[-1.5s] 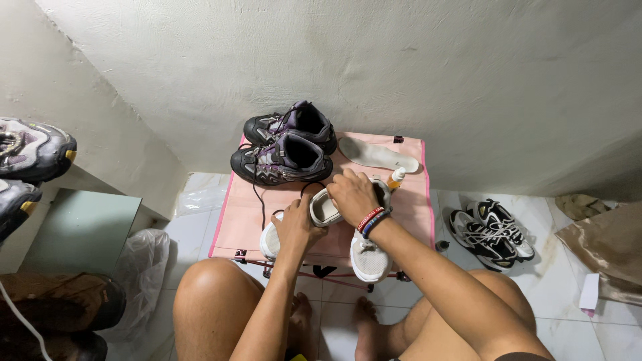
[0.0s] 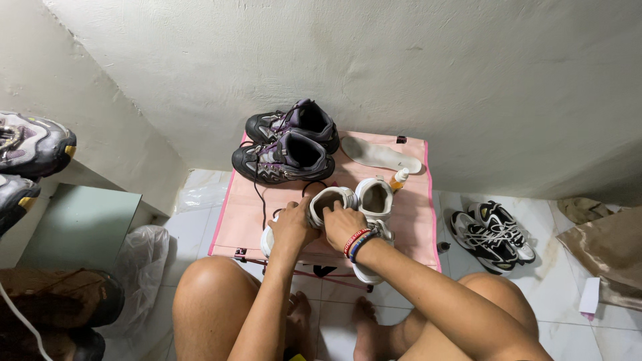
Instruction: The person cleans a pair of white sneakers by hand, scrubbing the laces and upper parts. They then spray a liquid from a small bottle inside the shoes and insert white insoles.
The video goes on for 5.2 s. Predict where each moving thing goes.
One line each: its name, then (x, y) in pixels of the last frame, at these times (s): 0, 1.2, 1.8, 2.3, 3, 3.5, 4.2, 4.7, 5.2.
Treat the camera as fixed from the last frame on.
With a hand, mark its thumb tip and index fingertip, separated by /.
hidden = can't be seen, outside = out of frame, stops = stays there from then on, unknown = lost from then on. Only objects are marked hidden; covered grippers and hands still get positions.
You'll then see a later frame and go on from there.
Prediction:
white sneaker: (306, 219) (313, 217) (317, 205) (322, 196) (313, 194) stops
small spray bottle: (398, 180) (398, 180) (410, 159) (409, 175) (356, 206) (348, 210) stops
left hand: (313, 232)/(313, 202) (314, 236)/(312, 200) (320, 224)/(310, 192) (327, 220)/(313, 186) (325, 218)/(303, 182) (322, 218)/(308, 182) (323, 221)/(308, 184) (326, 217)/(309, 183) (330, 216)/(310, 183)
right hand: (333, 228)/(328, 213) (424, 188)/(418, 172) (410, 157)/(419, 151) (413, 168)/(424, 141) (345, 215)/(349, 170) (340, 223)/(336, 186) (341, 221)/(335, 187) (339, 227)/(329, 187) (339, 226)/(331, 184)

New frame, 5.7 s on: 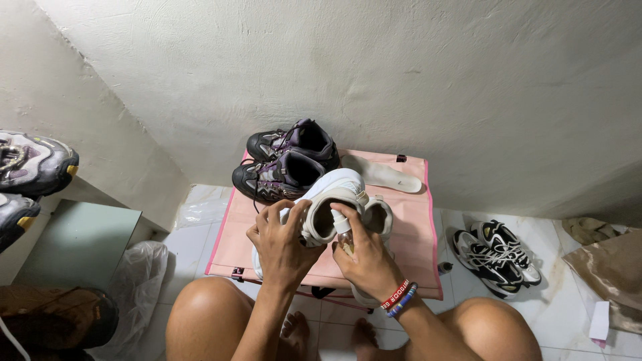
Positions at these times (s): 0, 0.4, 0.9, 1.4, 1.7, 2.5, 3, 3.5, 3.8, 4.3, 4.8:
white sneaker: (316, 211) (315, 212) (315, 216) (314, 217) (317, 218) (314, 239) (317, 243) (315, 247) (313, 252) stops
small spray bottle: (344, 232) (345, 232) (345, 229) (337, 237) (339, 236) (417, 197) (398, 197) stops
left hand: (331, 235)/(309, 204) (325, 239)/(310, 206) (323, 243)/(308, 206) (323, 245)/(308, 207) (325, 247)/(311, 207) (322, 249)/(299, 228) (334, 251)/(300, 225) (329, 265)/(298, 224) (305, 248)/(294, 227) (305, 247)/(308, 228) (303, 235)/(301, 210)
right hand: (340, 247)/(331, 205) (343, 246)/(334, 208) (343, 239)/(335, 204) (334, 253)/(325, 214) (333, 254)/(327, 214) (407, 201)/(425, 178) (391, 205)/(401, 192) (399, 214)/(398, 195) (420, 203)/(422, 180) (431, 209)/(425, 190) (459, 191)/(455, 182)

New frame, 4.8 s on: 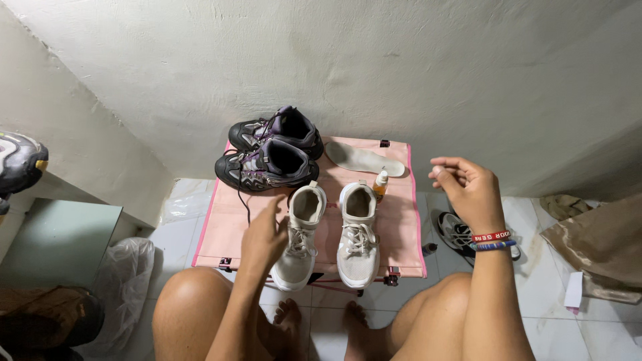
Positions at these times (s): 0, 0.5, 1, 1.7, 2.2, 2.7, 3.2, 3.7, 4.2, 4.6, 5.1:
white sneaker: (299, 238) (299, 238) (299, 238) (299, 238) (302, 235) (301, 234) (301, 231) (286, 231) stops
white sneaker: (357, 236) (357, 236) (357, 236) (357, 236) (358, 235) (353, 241) (334, 237) (335, 236) (339, 235) stops
left hand: (288, 221)/(285, 196) (271, 209)/(265, 191) (256, 197)/(255, 184) (302, 215)/(294, 203) (300, 232)/(304, 218) (295, 225)/(296, 217) (298, 227)/(300, 221) (330, 239)/(331, 218) (337, 246)/(338, 214) (338, 250)/(337, 214) (344, 250)/(340, 216)
right hand: (437, 170)/(433, 162) (411, 183)/(407, 175) (408, 188)/(403, 178) (386, 226)/(380, 207) (365, 227)/(363, 218) (362, 228)/(362, 223) (346, 227)/(347, 222) (404, 190)/(405, 181) (406, 165)/(405, 161) (402, 165)/(405, 167) (407, 161)/(407, 161)

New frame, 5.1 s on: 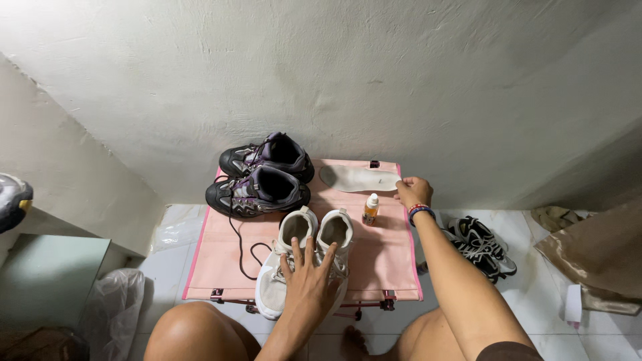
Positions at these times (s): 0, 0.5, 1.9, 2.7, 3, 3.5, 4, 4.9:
white sneaker: (332, 259) (327, 276) (327, 276) (327, 276) (327, 276) (327, 276) (327, 276) (331, 271)
white insole: (360, 178) (370, 161) (340, 193) (332, 189) (316, 181) (328, 184) (357, 183) (337, 200)
left hand: (339, 279)/(333, 244) (339, 260)/(331, 232) (327, 250)/(306, 218) (322, 248)/(313, 233) (307, 246)/(305, 237) (309, 241)/(300, 226) (332, 251)/(313, 215) (326, 267)/(329, 243)
right hand: (399, 183)/(399, 183) (426, 155)/(419, 146) (322, 215)/(323, 199) (312, 227)/(314, 214) (312, 230)/(314, 208) (310, 210)/(317, 200) (339, 202)/(347, 197) (330, 222)/(348, 212)

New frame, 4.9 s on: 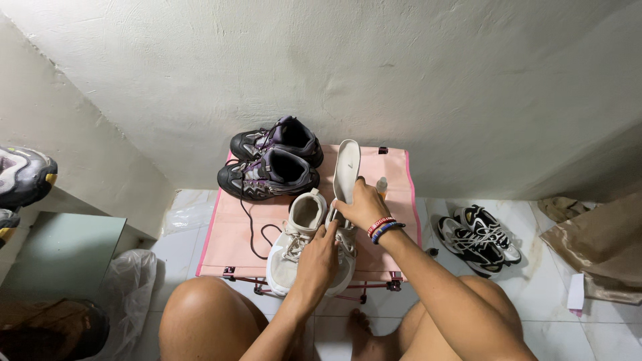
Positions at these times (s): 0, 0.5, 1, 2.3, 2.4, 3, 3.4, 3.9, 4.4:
white sneaker: (339, 248) (340, 250) (339, 246) (323, 234) (315, 229) (291, 232) stops
white insole: (345, 180) (347, 187) (349, 186) (359, 179) (363, 172) (348, 210) (349, 210) (351, 208) (339, 214)
left hand: (334, 244)/(338, 222) (338, 247)/(339, 227) (354, 240)/(324, 214) (342, 242)/(318, 206) (334, 237)/(314, 199) (303, 249)/(304, 204) (318, 248)/(309, 203) stops
right hand: (338, 201)/(356, 193) (353, 204)/(359, 201) (361, 194)/(363, 190) (371, 186)/(378, 190) (377, 184)/(385, 160) (345, 234)/(332, 198) (339, 233)/(336, 209) (324, 233)/(319, 218) (350, 229)/(338, 204)

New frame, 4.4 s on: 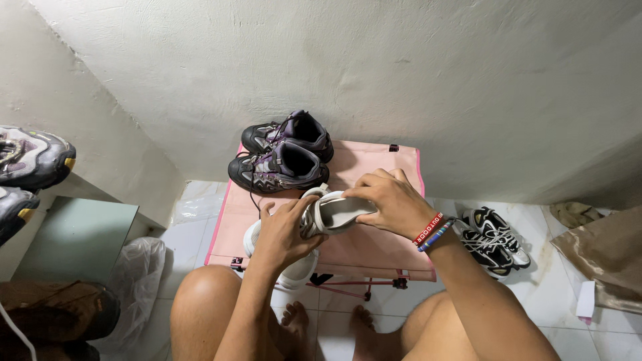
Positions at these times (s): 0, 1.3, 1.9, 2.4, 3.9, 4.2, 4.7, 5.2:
white insole: (348, 209) (339, 210) (335, 214) (328, 219) (329, 216) (329, 215) (328, 213) (334, 209)
left hand: (323, 239)/(320, 195) (322, 236)/(316, 198) (325, 239)/(315, 197) (323, 246)/(312, 208) (323, 245)/(311, 210) (324, 245)/(310, 209) (327, 244)/(311, 209) (330, 245)/(312, 215)
right hand: (359, 224)/(347, 199) (343, 224)/(333, 200) (347, 229)/(336, 205) (333, 225)/(331, 215) (343, 210)/(345, 213) (341, 210)/(343, 213) (345, 222)/(330, 207) (345, 225)/(327, 210)

